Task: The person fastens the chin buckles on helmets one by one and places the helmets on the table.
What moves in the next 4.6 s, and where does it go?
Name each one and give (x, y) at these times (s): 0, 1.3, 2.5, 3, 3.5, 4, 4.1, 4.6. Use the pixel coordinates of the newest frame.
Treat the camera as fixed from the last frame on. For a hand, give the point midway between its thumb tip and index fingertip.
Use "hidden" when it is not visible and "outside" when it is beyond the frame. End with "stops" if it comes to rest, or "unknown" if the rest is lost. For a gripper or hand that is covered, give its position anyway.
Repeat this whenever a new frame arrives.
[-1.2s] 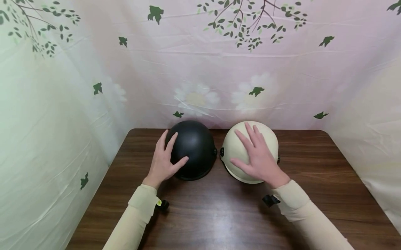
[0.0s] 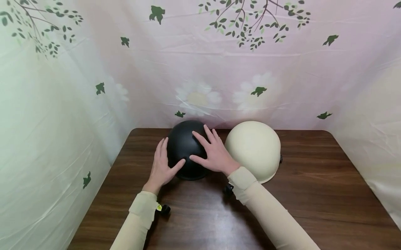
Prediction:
left hand: (177, 149) (177, 153) (174, 152) (174, 150) (173, 147) (172, 143) stops

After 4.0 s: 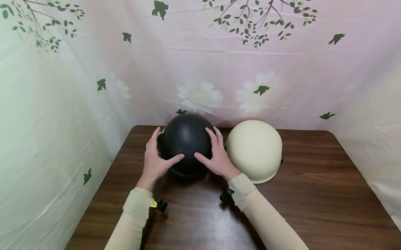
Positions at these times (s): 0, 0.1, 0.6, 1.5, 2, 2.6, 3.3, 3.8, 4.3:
left hand: (173, 141) (174, 141) (175, 139) (177, 139) (172, 139) (166, 138) (168, 141) (168, 143) (164, 143)
right hand: (204, 141) (205, 141) (208, 143) (207, 141) (211, 136) (213, 138) (213, 141) (215, 139) (210, 132)

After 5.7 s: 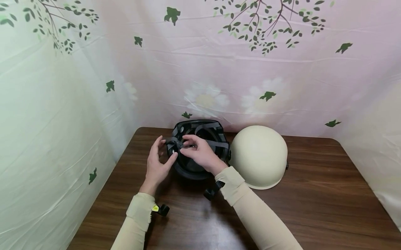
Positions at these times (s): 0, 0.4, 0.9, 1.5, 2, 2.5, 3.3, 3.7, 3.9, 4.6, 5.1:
black helmet: (199, 149) (199, 150) (199, 149) (199, 148) (198, 149) (197, 150) (197, 150) (197, 150) (198, 150) (197, 150) (191, 160)
left hand: (171, 145) (170, 144) (170, 145) (169, 143) (165, 143) (168, 142) (167, 136) (167, 132) (165, 131) (171, 133) (164, 138)
right hand: (184, 144) (186, 143) (191, 144) (194, 144) (199, 142) (201, 143) (201, 142) (200, 143) (201, 142) (199, 145) (192, 155)

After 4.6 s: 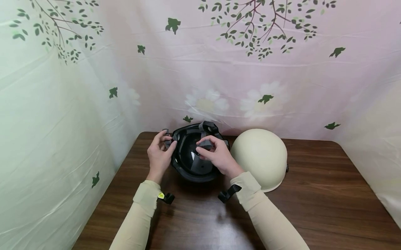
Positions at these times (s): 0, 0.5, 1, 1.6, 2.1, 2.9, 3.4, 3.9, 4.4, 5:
black helmet: (198, 152) (192, 162) (188, 164) stops
left hand: (173, 136) (167, 141) (165, 142) (174, 146) (177, 147) (176, 148) (182, 149) (184, 154) stops
right hand: (200, 147) (194, 156) (189, 159) (191, 157) (194, 156) (191, 159) (194, 157) (193, 160) stops

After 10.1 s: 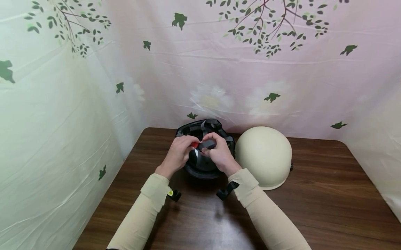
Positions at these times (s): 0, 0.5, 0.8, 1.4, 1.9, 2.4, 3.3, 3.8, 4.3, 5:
left hand: (200, 145) (198, 145) (196, 145) (190, 147) (185, 146) (181, 144) (182, 147) (188, 153) (191, 158) (195, 161)
right hand: (205, 146) (205, 146) (210, 145) (224, 142) (230, 142) (230, 146) (227, 144) (226, 142) (219, 145) (214, 139)

